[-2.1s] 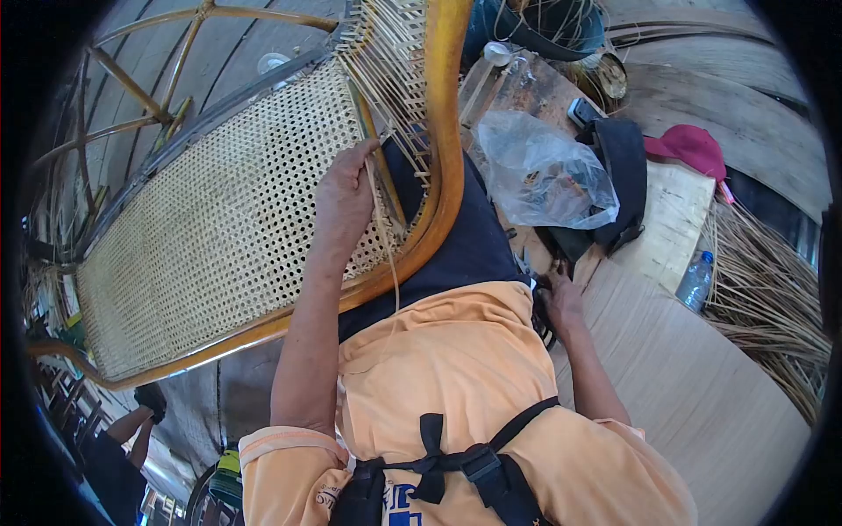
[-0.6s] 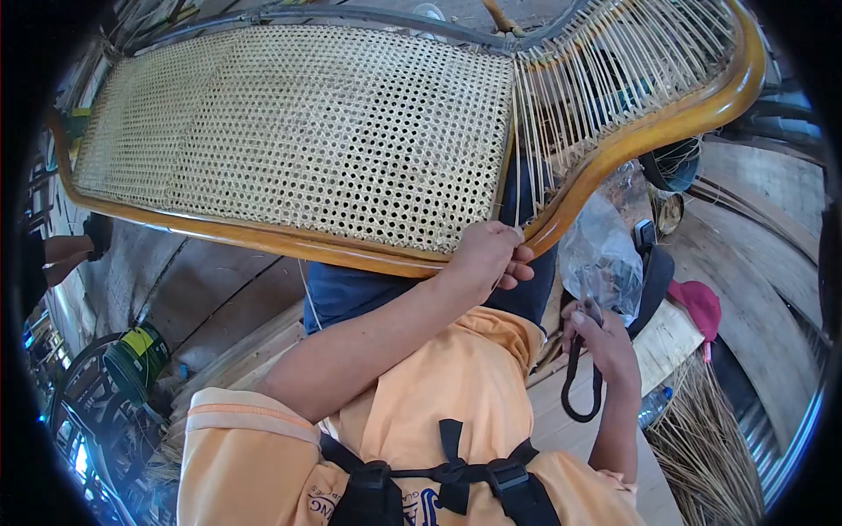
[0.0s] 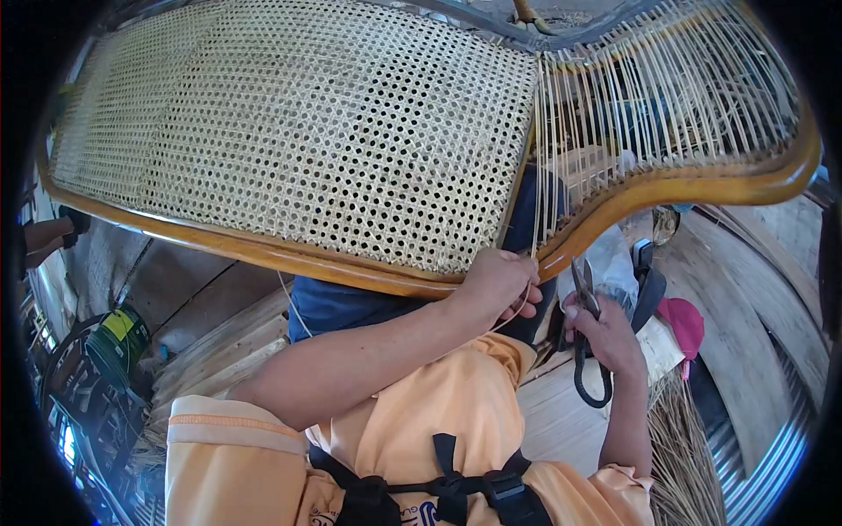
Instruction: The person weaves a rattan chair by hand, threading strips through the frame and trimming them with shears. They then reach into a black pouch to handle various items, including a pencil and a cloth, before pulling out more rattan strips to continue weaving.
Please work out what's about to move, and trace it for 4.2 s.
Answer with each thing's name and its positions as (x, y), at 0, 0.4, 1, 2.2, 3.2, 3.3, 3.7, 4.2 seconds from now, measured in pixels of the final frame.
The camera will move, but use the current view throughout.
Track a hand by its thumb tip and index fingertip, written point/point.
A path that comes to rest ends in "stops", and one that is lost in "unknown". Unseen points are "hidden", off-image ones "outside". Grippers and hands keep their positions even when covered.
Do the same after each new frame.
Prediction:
black-handled shears: (588, 331) (589, 321) (588, 335) (579, 306) (575, 350) (563, 372) (525, 387) (527, 393)
thin rattan strip: (516, 308) (519, 307) (514, 313) (526, 274) (301, 321) hidden hidden hidden
left hand: (536, 266)/(535, 281) (536, 260)/(536, 282) (528, 265)/(527, 285) (528, 275)/(529, 291) (518, 273)/(511, 285) (495, 232)/(491, 240) (472, 218)/(477, 209) (446, 227)/(446, 230)
right hand: (569, 309)/(568, 310) (566, 313)/(571, 318) (565, 325)/(568, 326) (560, 310)/(572, 308) (550, 350)/(559, 348) (542, 359)/(548, 362) (519, 360)/(526, 359) (607, 319)/(606, 308)

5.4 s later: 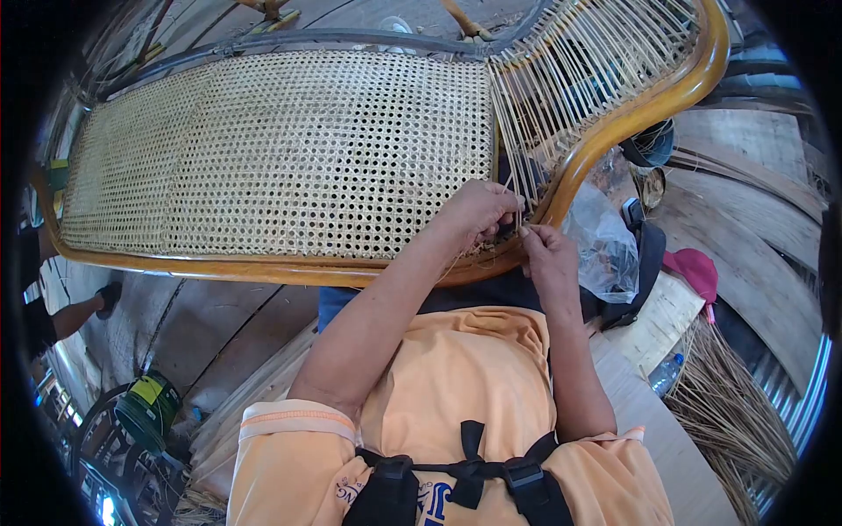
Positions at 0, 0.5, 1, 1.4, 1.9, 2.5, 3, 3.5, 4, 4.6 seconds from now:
thin rattan strip: (467, 252) (453, 265) (435, 285) (435, 286) (511, 248) (537, 270) (466, 261) (407, 341) (530, 273) (490, 274)
left hand: (522, 205)/(517, 211) (524, 203)/(517, 213) (485, 199)/(480, 208) (477, 198)/(479, 200) (509, 264)/(508, 264) (452, 302)/(438, 306) (237, 302)/(235, 304) (201, 317)/(191, 303) (533, 301)/(516, 310) (500, 289)/(498, 289)
right hand: (523, 229)/(517, 236) (524, 231)/(522, 238) (530, 231)/(535, 240) (530, 231)/(536, 239) (538, 252)/(534, 244) (636, 244)/(633, 244) (640, 240)/(641, 241) (623, 261)/(624, 258) (651, 199)/(639, 200) (626, 128)/(619, 128)

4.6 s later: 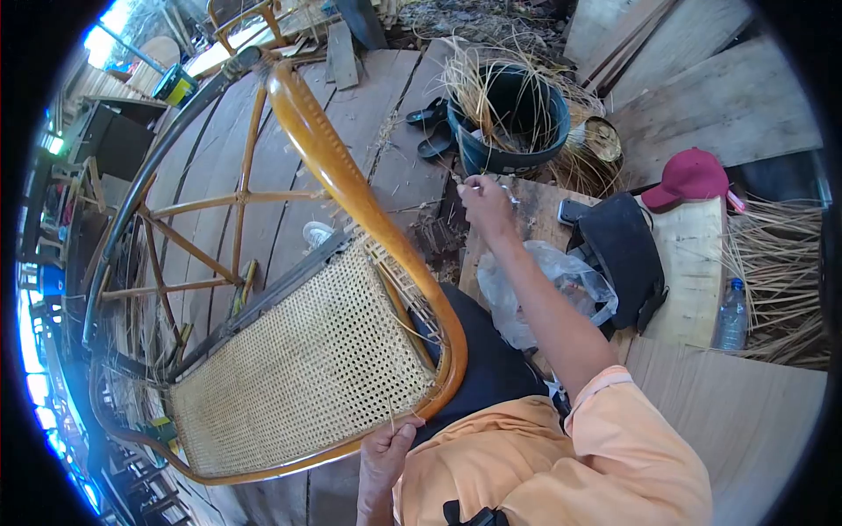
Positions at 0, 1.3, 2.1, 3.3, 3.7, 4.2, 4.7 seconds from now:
thin rattan strip: (399, 421) (440, 318) (464, 357) (373, 499) outside (331, 517) (305, 503)
long pale rattan strip: (460, 181) (487, 234) (500, 259) (376, 463) (320, 504) (341, 485) (359, 444)
left hand: (409, 428)/(418, 423) (471, 310)/(474, 310) (470, 375)/(470, 364) outside outside/(353, 525) (345, 523)/(353, 523) (318, 515)/(312, 506)
right hand: (461, 189)/(463, 189) (481, 358)/(476, 348) (497, 120)/(505, 127) (432, 413)/(435, 420) (341, 524)/(349, 520) (316, 449)/(316, 450) (415, 370)/(409, 363)

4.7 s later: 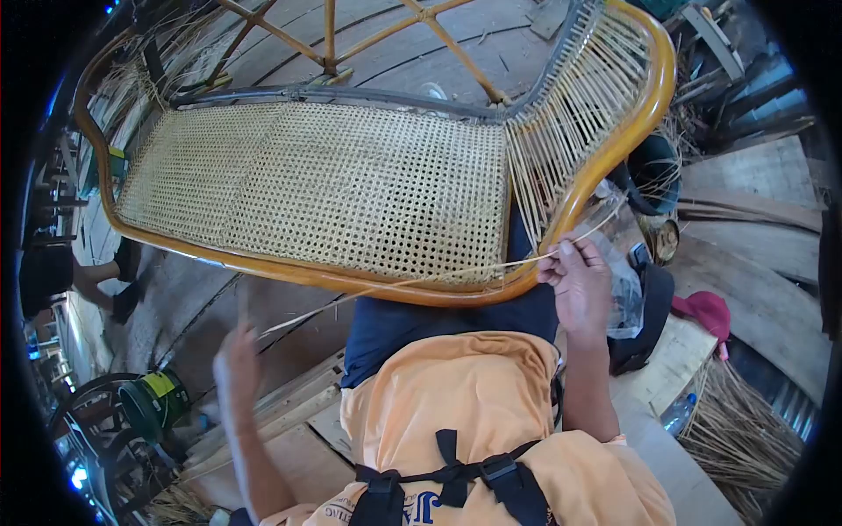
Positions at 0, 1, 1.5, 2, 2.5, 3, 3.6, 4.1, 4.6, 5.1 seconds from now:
thin rattan strip: (245, 316) (498, 304) (439, 320) (373, 336) (328, 352) (348, 354) hidden hidden (391, 331) (332, 362)
long pale rattan strip: (428, 277) (561, 275) (576, 342) (572, 335) (513, 290) (496, 319) (506, 333) (460, 288) (455, 307) (412, 330)
small dark-handled knife: hidden hidden hidden (587, 395) (482, 329) (512, 342) (554, 360) (496, 313) (463, 340) (472, 331)
left hand: (250, 341)/(249, 325) (514, 328)/(510, 330) (520, 336)/(521, 331) (525, 336)/(518, 337) (461, 322)/(460, 325) (466, 321)/(459, 318) (436, 323)/(430, 317) (437, 306)/(438, 282) (414, 352)/(419, 361) (354, 391)/(358, 404)
right hand: (568, 245)/(563, 237) (560, 381)/(564, 376) (556, 383)/(562, 379) (602, 364)/(603, 357) (472, 338)/(475, 304) (505, 327)/(504, 312) (549, 325)/(548, 316) (459, 295)/(464, 278) (454, 342)/(446, 320) (457, 314)/(445, 304)

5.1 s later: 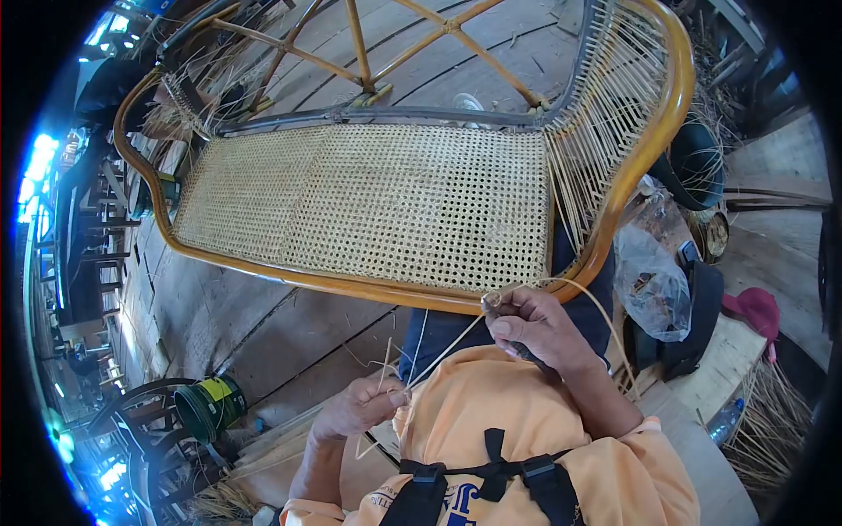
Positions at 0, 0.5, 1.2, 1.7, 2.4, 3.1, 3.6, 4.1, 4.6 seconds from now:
thin rattan strip: (384, 368) (401, 347) (424, 317) (383, 377) (438, 315) (358, 327) (396, 337) (408, 332) (361, 388)
long pale rattan strip: (458, 339) (442, 331) (470, 316) (454, 345) (463, 308) (392, 336) (451, 333) (451, 331) (455, 345)
small dark-handled knife: (513, 339) (508, 332) (470, 347) (478, 356) (488, 344) (496, 315) (663, 237) (483, 349) (507, 338)
left hand: (403, 395)/(406, 408) (316, 333)/(308, 303) (449, 333)/(457, 343) (398, 398)/(402, 408) (447, 328)/(457, 322) (391, 344)/(401, 346) (422, 358)/(427, 364) (439, 346)/(443, 354) (381, 410)/(387, 416)
right hand: (498, 324)/(488, 314) (480, 299)/(485, 296) (457, 352)/(456, 338) (463, 347)/(461, 341) (461, 319)/(470, 316) (480, 335)/(476, 303) (677, 172)/(666, 177) (457, 332)/(457, 323) (493, 310)/(496, 315)

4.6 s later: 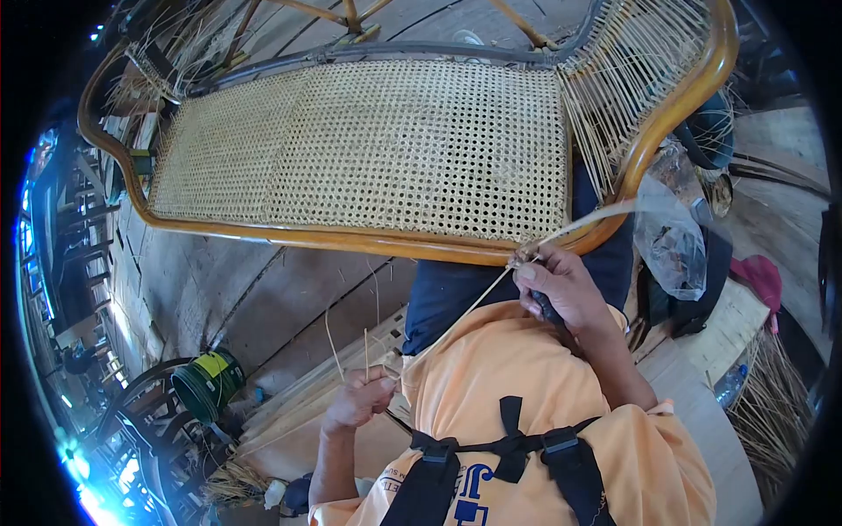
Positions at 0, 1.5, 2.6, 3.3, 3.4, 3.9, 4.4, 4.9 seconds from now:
thin rattan strip: (367, 358) (433, 276) (407, 323) (437, 267) (442, 258) (422, 305) (384, 353) (324, 312)
long pale rattan strip: (476, 304) (499, 258) (471, 306) (472, 275) (488, 239) (455, 289) (443, 311) (326, 281)
small dark-handled knife: (539, 296) (494, 292) (523, 306) (498, 270) (483, 270) (499, 294) (512, 288) hidden
left hand: (392, 381)/(399, 386) (469, 291)/(476, 297) (432, 344)/(436, 356) (409, 283)/(416, 266) (455, 276)/(461, 267) (427, 330)/(430, 333) (399, 366)/(402, 370) (357, 331)/(370, 326)
right hand: (524, 264)/(525, 269) (479, 297)/(478, 283) (504, 288)/(494, 282) (482, 283)/(480, 269) (467, 279)/(464, 260) (477, 269)/(474, 261) (492, 262)/(496, 265) (642, 313)/(643, 323)

